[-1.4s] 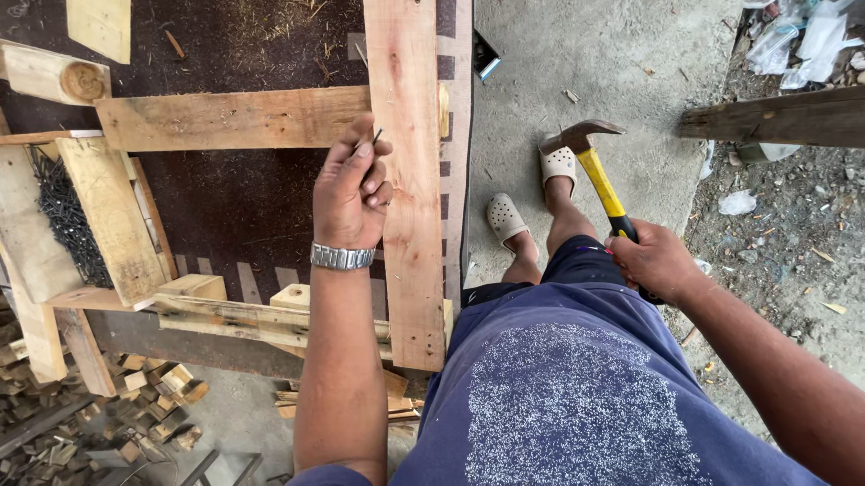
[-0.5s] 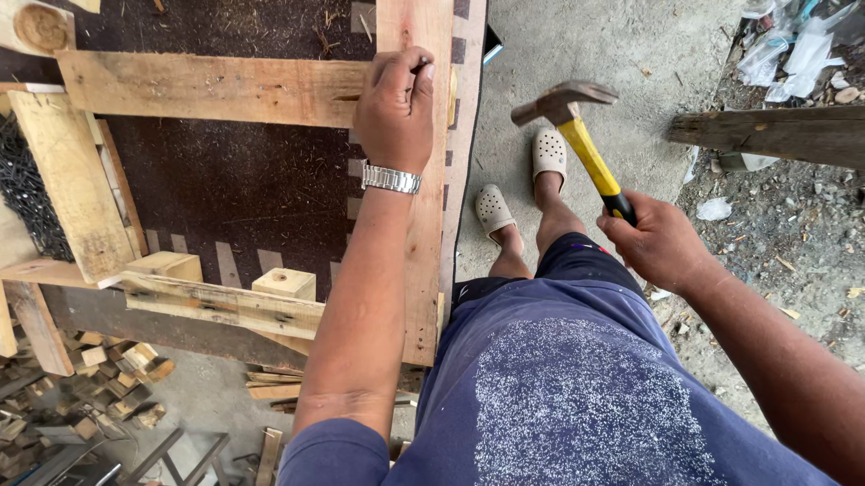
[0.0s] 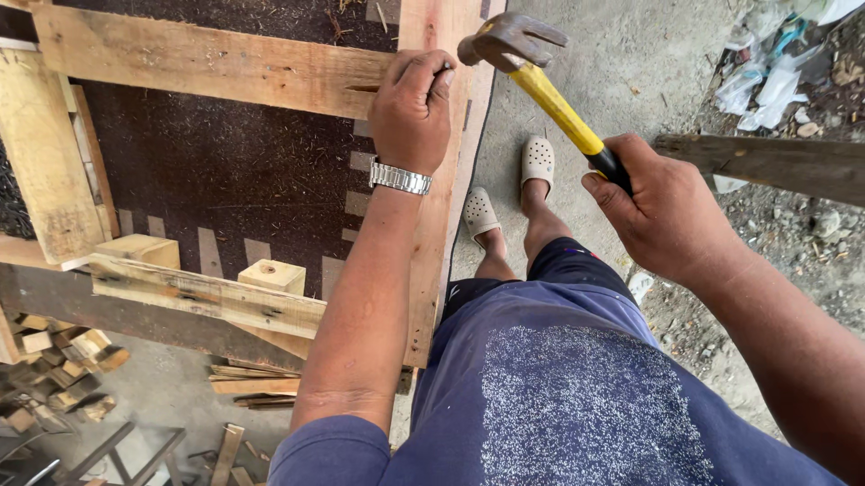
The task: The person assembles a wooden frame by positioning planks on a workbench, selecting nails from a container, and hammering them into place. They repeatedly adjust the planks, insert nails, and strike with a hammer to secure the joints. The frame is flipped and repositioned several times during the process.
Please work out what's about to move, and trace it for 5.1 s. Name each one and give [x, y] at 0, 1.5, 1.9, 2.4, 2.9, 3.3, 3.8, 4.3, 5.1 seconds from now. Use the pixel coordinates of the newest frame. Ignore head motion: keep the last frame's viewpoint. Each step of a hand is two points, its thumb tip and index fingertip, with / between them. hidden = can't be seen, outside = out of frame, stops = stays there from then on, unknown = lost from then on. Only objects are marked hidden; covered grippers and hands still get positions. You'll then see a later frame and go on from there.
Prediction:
yellow-handled claw hammer: [558, 111] [577, 88] [655, 74] [592, 78] [596, 60] [713, 39] [533, 106] [558, 94] [681, 64]
left hand: [447, 70]/[447, 59] [468, 140]/[394, 135] [473, 136]/[419, 149] [477, 134]/[422, 144] [473, 135]/[420, 143] [477, 132]/[423, 139] [476, 136]/[421, 145] [470, 133]/[422, 144] [323, 176]/[321, 165]
right hand: [589, 179]/[607, 164] [598, 158]/[613, 147] [629, 148]/[646, 144] [611, 155]/[630, 161] [620, 131]/[642, 138] [645, 127]/[648, 130] [577, 161]/[601, 150] [587, 137]/[612, 129] [724, 87]/[731, 83]

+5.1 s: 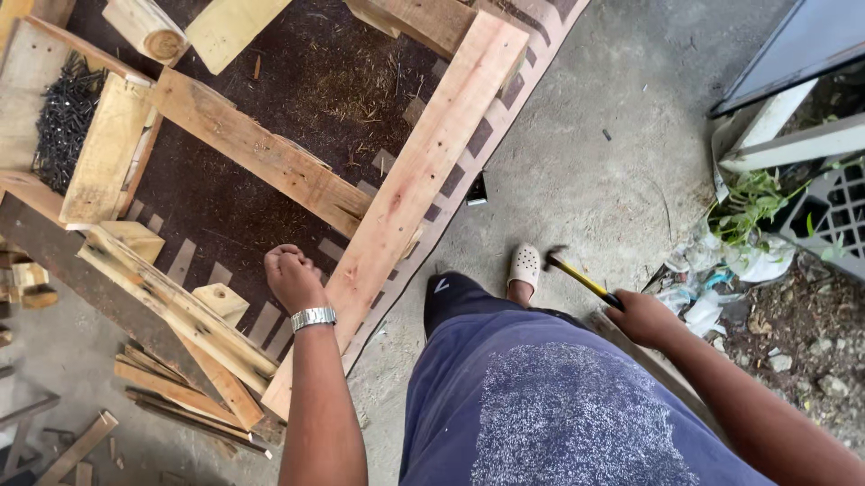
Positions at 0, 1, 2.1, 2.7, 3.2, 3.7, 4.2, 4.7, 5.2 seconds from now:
yellow-handled claw hammer: [584, 279] outside outside stops
wooden pallet frame: [268, 154] [268, 154] [268, 154] [268, 154] [268, 154] [277, 155] [315, 199] [361, 263] [344, 307]
long pale yellow plank: [241, 24] [241, 24] outside [247, 36] [219, 94] [232, 54] [232, 54] [232, 54] [369, 175]
left hand: [294, 253]/[297, 245] outside [444, 204]/[443, 217] [414, 246]/[411, 250] [407, 308]/[416, 312] [453, 175]/[459, 176] [473, 266]/[465, 266] [483, 389]/[498, 383] outside
right hand: [605, 309]/[614, 307] [680, 30]/[695, 6] outside [304, 5]/outside outside outside [514, 59]/[514, 54] [283, 124]/[251, 99] [344, 161]/[343, 159]

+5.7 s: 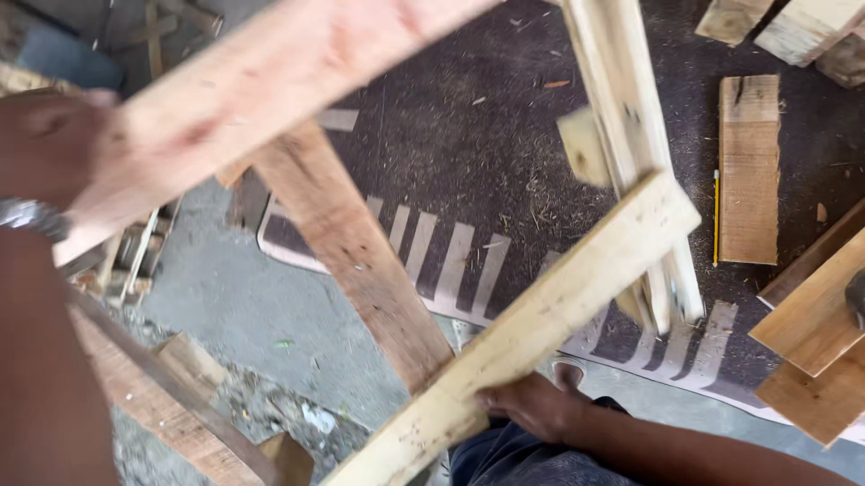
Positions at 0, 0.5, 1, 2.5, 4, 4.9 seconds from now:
wooden pallet frame: [358, 257] [438, 188] [486, 167] [429, 136] [429, 144] [429, 144]
long pale yellow plank: [514, 344] [503, 354] [502, 312] [452, 228] [482, 280] [418, 278]
left hand: [128, 101]/[117, 132] [400, 29]/[373, 45] unknown
right hand: [482, 391]/[470, 370] [466, 361]/[478, 356] [470, 313]/[478, 311] [421, 238]/[433, 223] [473, 379]/[481, 373] [622, 369]/[637, 357]

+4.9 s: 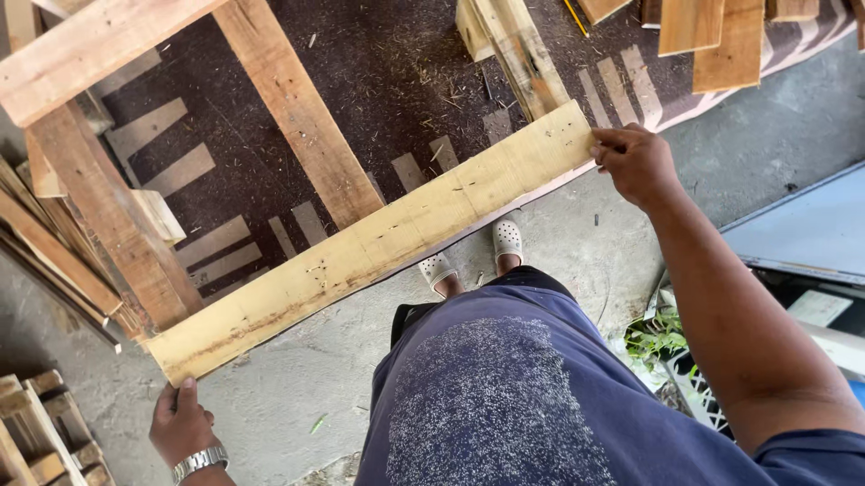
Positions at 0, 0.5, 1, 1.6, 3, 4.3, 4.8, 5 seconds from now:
long pale yellow plank: [385, 240] [393, 240] [416, 214] [480, 169] [219, 215] [411, 216] [419, 210] [415, 206]
left hand: [190, 383]/[187, 378] [260, 320]/[225, 305] [565, 180]/[570, 106] [554, 156]/[574, 97] outside [213, 384]/[206, 375] [424, 226]/[392, 171] [514, 193]/[488, 123]
right hand: [591, 150]/[592, 135] [533, 180]/[581, 138] [540, 166]/[578, 125] [570, 174]/[573, 114] [573, 175]/[540, 147] [594, 116]/[604, 132] [593, 125]/[596, 123] [584, 138]/[587, 132]

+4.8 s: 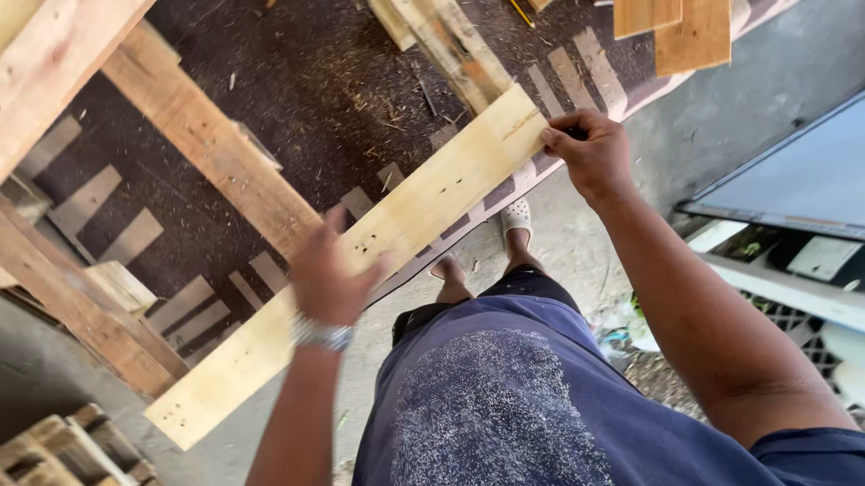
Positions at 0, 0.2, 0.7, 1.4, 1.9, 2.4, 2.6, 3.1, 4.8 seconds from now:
long pale yellow plank: [372, 252] [386, 241] [520, 138] [551, 105] [543, 107] [545, 115] [540, 119] [544, 115] [471, 193]
left hand: [381, 266]/[336, 217] [470, 219]/[429, 150] [457, 221]/[427, 152] [501, 184]/[470, 109] [504, 183]/[467, 112] [505, 182]/[466, 110] [508, 182]/[467, 109] [503, 180]/[470, 110] [514, 265]/[515, 260]
right hand: [547, 131]/[550, 126] [539, 145]/[542, 136] [537, 154]/[542, 141] [547, 152]/[541, 133] [544, 146]/[535, 129] [548, 146]/[536, 125] [551, 142]/[539, 127] [539, 148]/[532, 123] unknown

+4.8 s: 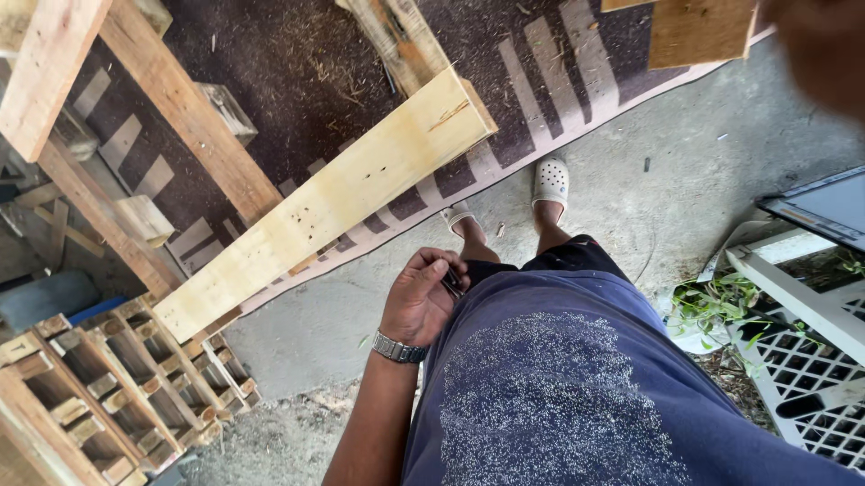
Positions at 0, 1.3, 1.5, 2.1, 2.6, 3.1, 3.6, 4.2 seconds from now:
yellow-handled claw hammer: hidden [608, 196] [608, 195] [620, 177] [600, 182] [597, 178] [588, 181] [567, 183]
handful of dark nails: [453, 281] [453, 272] [450, 240] [402, 181] [406, 165] [409, 152] [403, 182] [465, 244]
left hand: [440, 265]/[444, 261] [444, 255]/[467, 255] [435, 225]/[454, 228] [376, 176]/[385, 180] [410, 115]/[425, 113] [412, 118]/[423, 104] [414, 145]/[414, 124] [467, 223]/[486, 198]

